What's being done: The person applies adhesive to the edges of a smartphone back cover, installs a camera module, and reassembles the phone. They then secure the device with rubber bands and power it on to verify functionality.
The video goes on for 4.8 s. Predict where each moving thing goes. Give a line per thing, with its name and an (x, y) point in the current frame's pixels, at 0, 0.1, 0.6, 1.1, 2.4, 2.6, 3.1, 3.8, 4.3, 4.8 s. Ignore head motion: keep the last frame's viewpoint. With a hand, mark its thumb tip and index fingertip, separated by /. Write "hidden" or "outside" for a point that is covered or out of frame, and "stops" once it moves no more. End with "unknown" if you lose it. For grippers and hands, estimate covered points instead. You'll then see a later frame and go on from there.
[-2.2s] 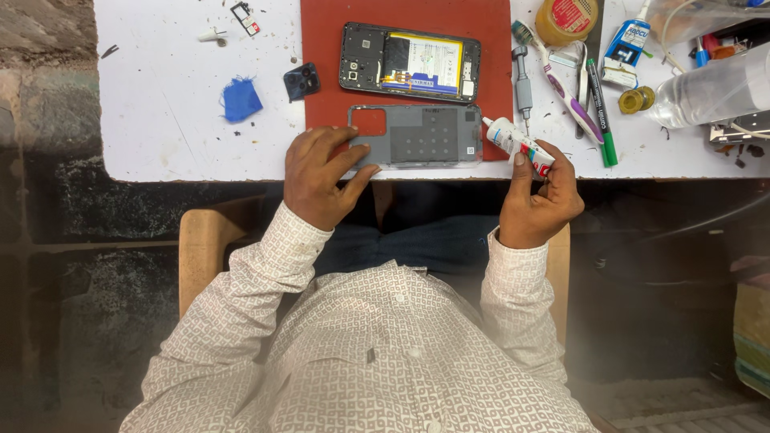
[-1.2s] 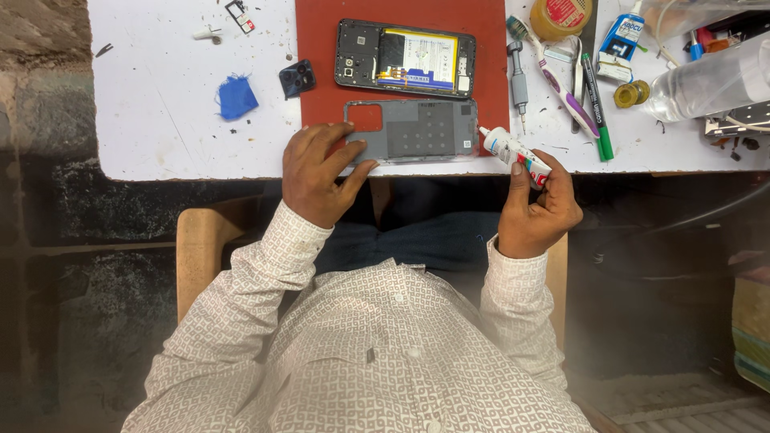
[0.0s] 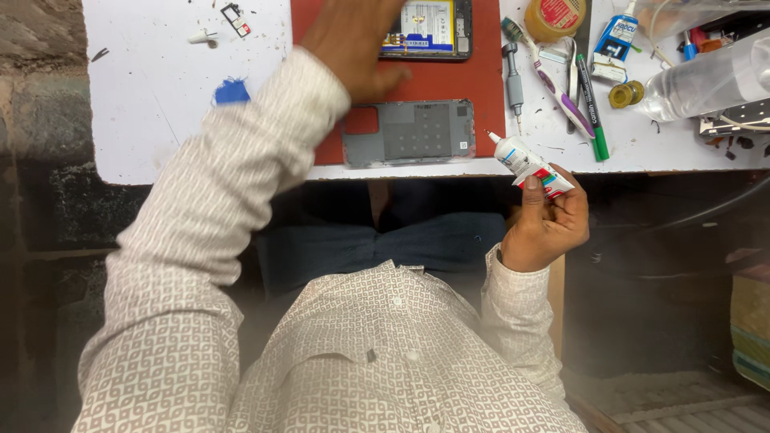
white glue tube: (529, 166) (528, 166) (517, 169) (509, 162) (505, 169) (505, 171) (502, 176) (496, 184) (404, 105) (392, 98)
left hand: (406, 76)/outside (397, 153)/(402, 67) (376, 167)/(376, 113) (353, 166)/(341, 148) (370, 154)/(348, 155) (372, 153)/(347, 156) (370, 152)/(346, 155) (369, 151)/(344, 154) (370, 152)/(352, 142) (374, 160)/(361, 144)
right hand: (531, 176)/(549, 167) (530, 175)/(548, 168) (520, 178)/(539, 168) (511, 167)/(529, 158) (508, 172)/(524, 163) (507, 175)/(522, 165) (505, 180)/(520, 171) (500, 189)/(512, 181) (414, 117)/(423, 97) (400, 106)/(409, 85)

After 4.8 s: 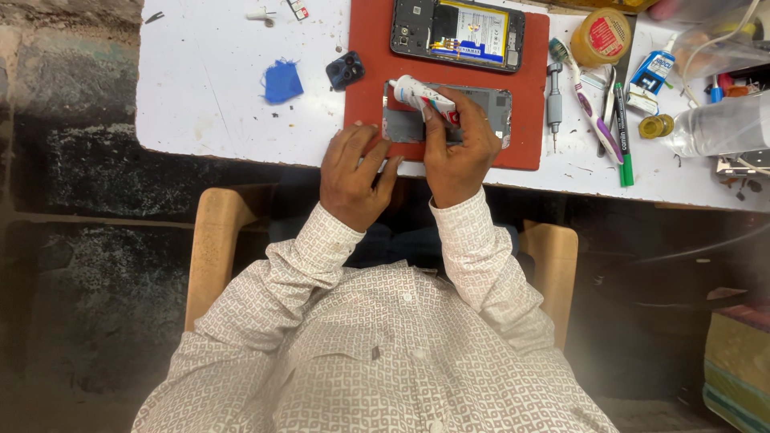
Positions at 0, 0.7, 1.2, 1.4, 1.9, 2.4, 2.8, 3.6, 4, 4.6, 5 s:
white glue tube: (423, 99) (420, 107) (421, 112) (421, 114) (420, 123) (420, 132) (419, 138) (423, 149) (431, 151) (444, 152) (454, 152)
left hand: (396, 158)/(386, 140) (395, 157)/(385, 138) (395, 154)/(385, 139) (394, 155)/(384, 138) (394, 154)/(383, 137) (392, 152)/(382, 136) (391, 151)/(377, 134) (388, 155)/(374, 122) stops
right hand: (431, 108)/(443, 89) (427, 113)/(439, 96) (428, 119)/(439, 103) (428, 123)/(439, 105) (426, 131)/(438, 113) (427, 139)/(437, 121) (425, 144)/(436, 127) (428, 154)/(439, 136) (436, 157)/(448, 138) (449, 160)/(461, 142) (459, 160)/(472, 143)

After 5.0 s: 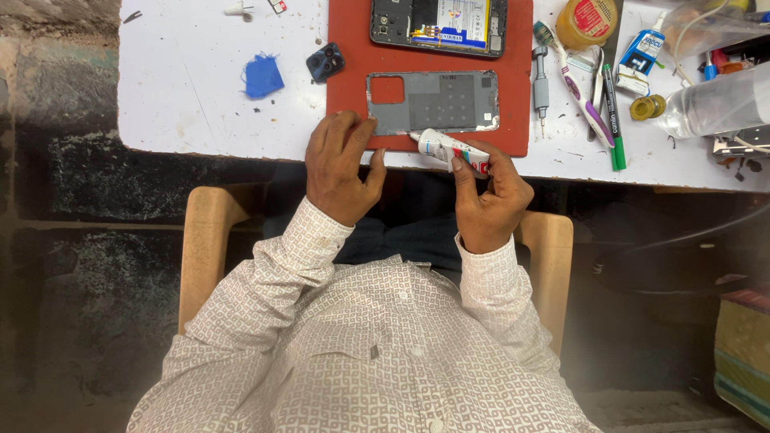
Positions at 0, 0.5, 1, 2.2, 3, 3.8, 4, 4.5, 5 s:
white glue tube: (451, 150) (461, 150) (471, 151) (491, 152) (508, 151) (516, 148) (520, 147) (528, 145) (484, 144)
left hand: (379, 153)/(371, 121) (377, 153)/(377, 124) (373, 154)/(373, 123) (366, 156)/(366, 126) (360, 157)/(361, 129) (359, 157)/(360, 128) (359, 157)/(360, 128) (361, 156)/(362, 127) (379, 166)/(359, 127)
right hand: (456, 159)/(469, 141) (466, 157)/(478, 143) (477, 158)/(491, 144) (493, 156)/(510, 145) (511, 155)/(528, 146) (517, 152)/(535, 145) (521, 151)/(539, 145) (529, 150)/(549, 142) (499, 164)/(504, 142)

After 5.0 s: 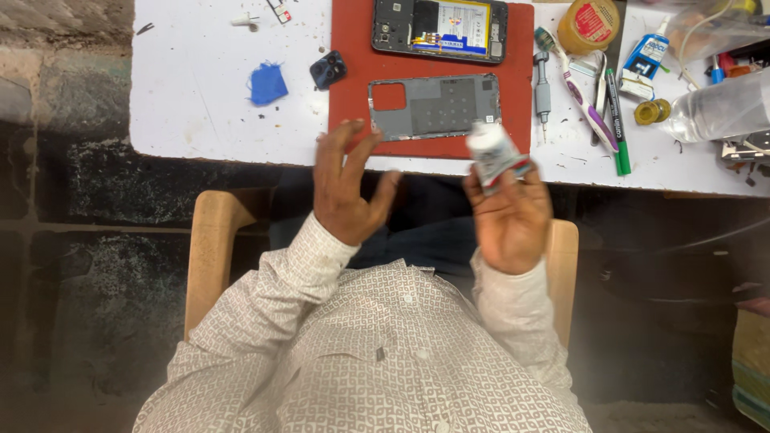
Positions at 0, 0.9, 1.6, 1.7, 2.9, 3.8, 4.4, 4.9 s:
white glue tube: (497, 154) (342, 177) (325, 180) (325, 181) (354, 188) stops
small white glue cap: (244, 22) (244, 22) hidden hidden (365, 104) (369, 102) stops
left hand: (392, 172)/(375, 133) (336, 164)/(348, 154) (310, 156)/(320, 128) (310, 156)/(321, 129) (361, 150)/(364, 123) (362, 151)/(367, 125) (363, 153)/(368, 128) (365, 155)/(372, 129)
right hand: (511, 174)/(517, 153) outside unknown

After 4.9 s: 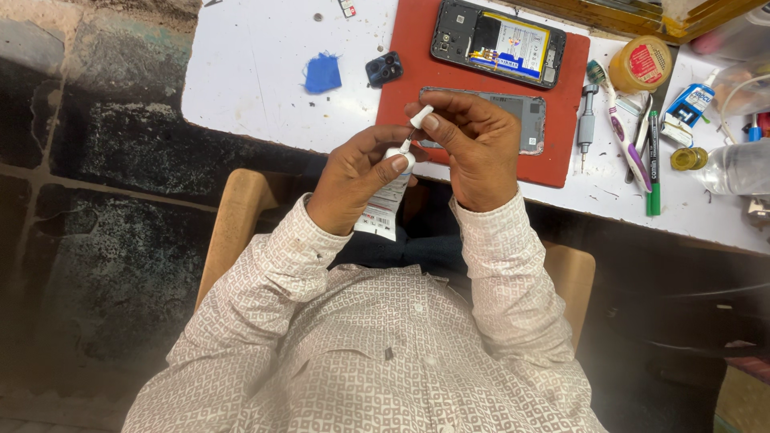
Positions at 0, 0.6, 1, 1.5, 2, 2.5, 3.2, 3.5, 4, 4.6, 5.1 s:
white glue tube: (386, 194) (385, 196) (377, 203) (386, 206) (433, 184) hidden hidden hidden hidden hidden hidden
gray phone back cover: (494, 118) (494, 118) (494, 118) (494, 118) (494, 118) (494, 118) (497, 127) (500, 132) (494, 174) (629, 122) (613, 118)
small white glue cap: (422, 115) (413, 144) (420, 139) (430, 130) (439, 123) hidden hidden hidden hidden hidden hidden
left hand: (404, 160)/(412, 137) (408, 168)/(399, 125) (410, 190)/(410, 128) (428, 211)/(438, 134) (450, 162)/(435, 101) (421, 168)/(415, 91) (433, 179)/(446, 74) (448, 174)/(451, 62) (430, 168)/(440, 109) (400, 110)/(384, 31) (395, 88)/(391, 32)
right hand: (426, 120)/(427, 97) (411, 143)/(419, 138) (411, 164)/(424, 162) (419, 173)/(432, 176) (442, 200)/(452, 165) outside (521, 168)/(559, 107) (517, 176)/(563, 122) (523, 162)/(565, 167) (697, 149)/(579, 154) (710, 168)/(624, 141)

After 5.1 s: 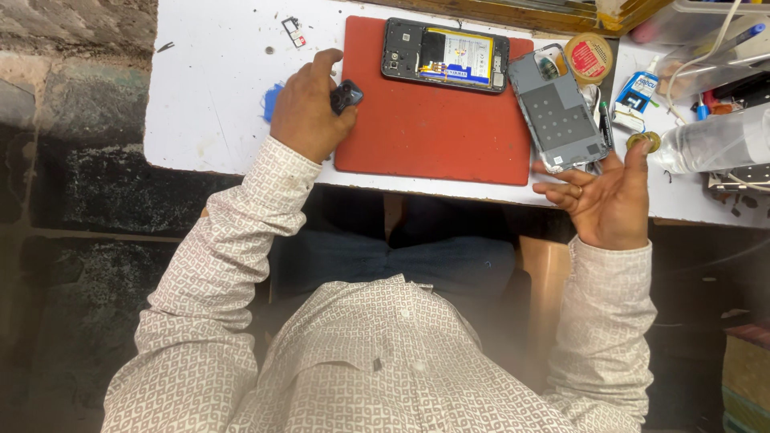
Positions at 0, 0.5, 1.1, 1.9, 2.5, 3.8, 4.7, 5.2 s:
open smartphone with exposed battery: (445, 55) (445, 55) (445, 55) (444, 59) (407, 69) (429, 71) (408, 80) (415, 87)
black square camera module cover: (346, 96) (429, 185) (449, 197) (546, 345) (535, 179) (550, 141) (468, 83) (381, 31)
left hand: (352, 108)/(338, 56) (424, 204)/(434, 121) (427, 214)/(441, 120) (396, 98)/(390, 3) (381, 71)/(360, 19) (386, 28)/outside (388, 33)/outside outside
right hand: (654, 143)/(577, 126) (492, 203)/(493, 175) (461, 202)/(459, 183) (584, 327)/(512, 308) (568, 194)/(526, 183) (579, 159)/(544, 147) (475, 105)/(511, 36) (423, 30)/(397, 7)

